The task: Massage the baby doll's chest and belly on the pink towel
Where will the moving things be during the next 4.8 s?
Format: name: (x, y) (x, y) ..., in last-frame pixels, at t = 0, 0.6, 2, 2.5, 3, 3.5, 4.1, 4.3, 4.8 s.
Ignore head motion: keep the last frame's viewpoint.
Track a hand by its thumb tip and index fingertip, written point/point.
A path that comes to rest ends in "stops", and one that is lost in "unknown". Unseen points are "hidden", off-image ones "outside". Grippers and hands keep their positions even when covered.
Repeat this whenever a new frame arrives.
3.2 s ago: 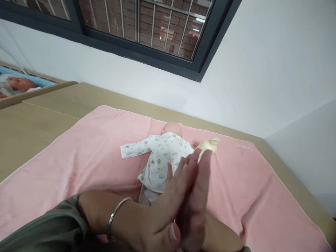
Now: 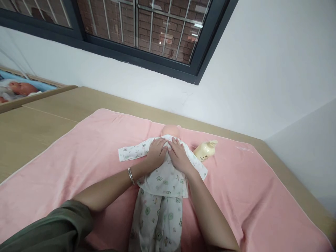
baby doll in white patterned pajamas: (163, 176) (163, 176) (163, 176) (163, 177) (163, 177) (163, 177) (163, 177) (161, 181) (162, 183)
right hand: (170, 148)/(168, 140) (172, 147)/(174, 140) (174, 147)/(176, 140) (174, 148)/(175, 140) (174, 147)/(175, 140) (172, 150)/(172, 142) (170, 150)/(171, 142) (171, 149)/(173, 140) (170, 148)/(172, 139)

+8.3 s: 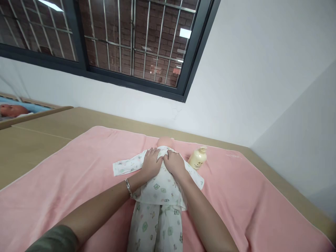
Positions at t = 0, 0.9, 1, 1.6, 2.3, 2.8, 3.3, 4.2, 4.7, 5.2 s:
left hand: (160, 156)/(160, 150) (158, 156)/(160, 148) (159, 156)/(160, 148) (171, 148)/(170, 141) (187, 140)/(193, 143) (170, 140)/(181, 142) (161, 138)/(174, 138) (166, 143)/(173, 139) (159, 141)/(170, 136) (174, 165)/(173, 146)
right hand: (167, 155)/(167, 154) (167, 156)/(163, 148) (164, 158)/(160, 153) (195, 148)/(190, 135) (200, 152)/(196, 146) (202, 149)/(197, 147) (199, 148)/(196, 143) (162, 156)/(170, 135) (151, 172)/(164, 143) (172, 178)/(188, 142)

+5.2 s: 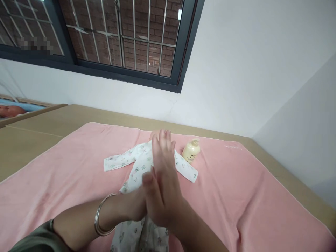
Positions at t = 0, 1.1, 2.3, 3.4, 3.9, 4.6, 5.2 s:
baby doll in white patterned pajamas: (142, 178) (149, 180) stops
left hand: (147, 160)/(155, 140) (148, 148)/(152, 143) (152, 151)/(153, 143) (153, 154)/(152, 146) (153, 152)/(154, 146) (153, 153)/(156, 149) (152, 149)/(154, 145)
right hand: (137, 174)/(160, 133) (154, 154)/(160, 145) (155, 154)/(162, 147) (159, 148)/(162, 145) (160, 147)/(163, 143) (158, 149)/(161, 143) (157, 150)/(161, 143)

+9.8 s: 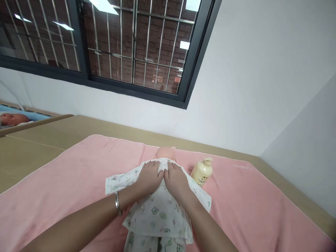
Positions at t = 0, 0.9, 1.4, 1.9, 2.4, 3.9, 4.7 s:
right hand: (167, 168)/(166, 163) (165, 174)/(166, 165) (165, 174)/(166, 165) (165, 176)/(167, 169) (165, 177)/(169, 172) (165, 175)/(168, 165) (164, 177)/(165, 167)

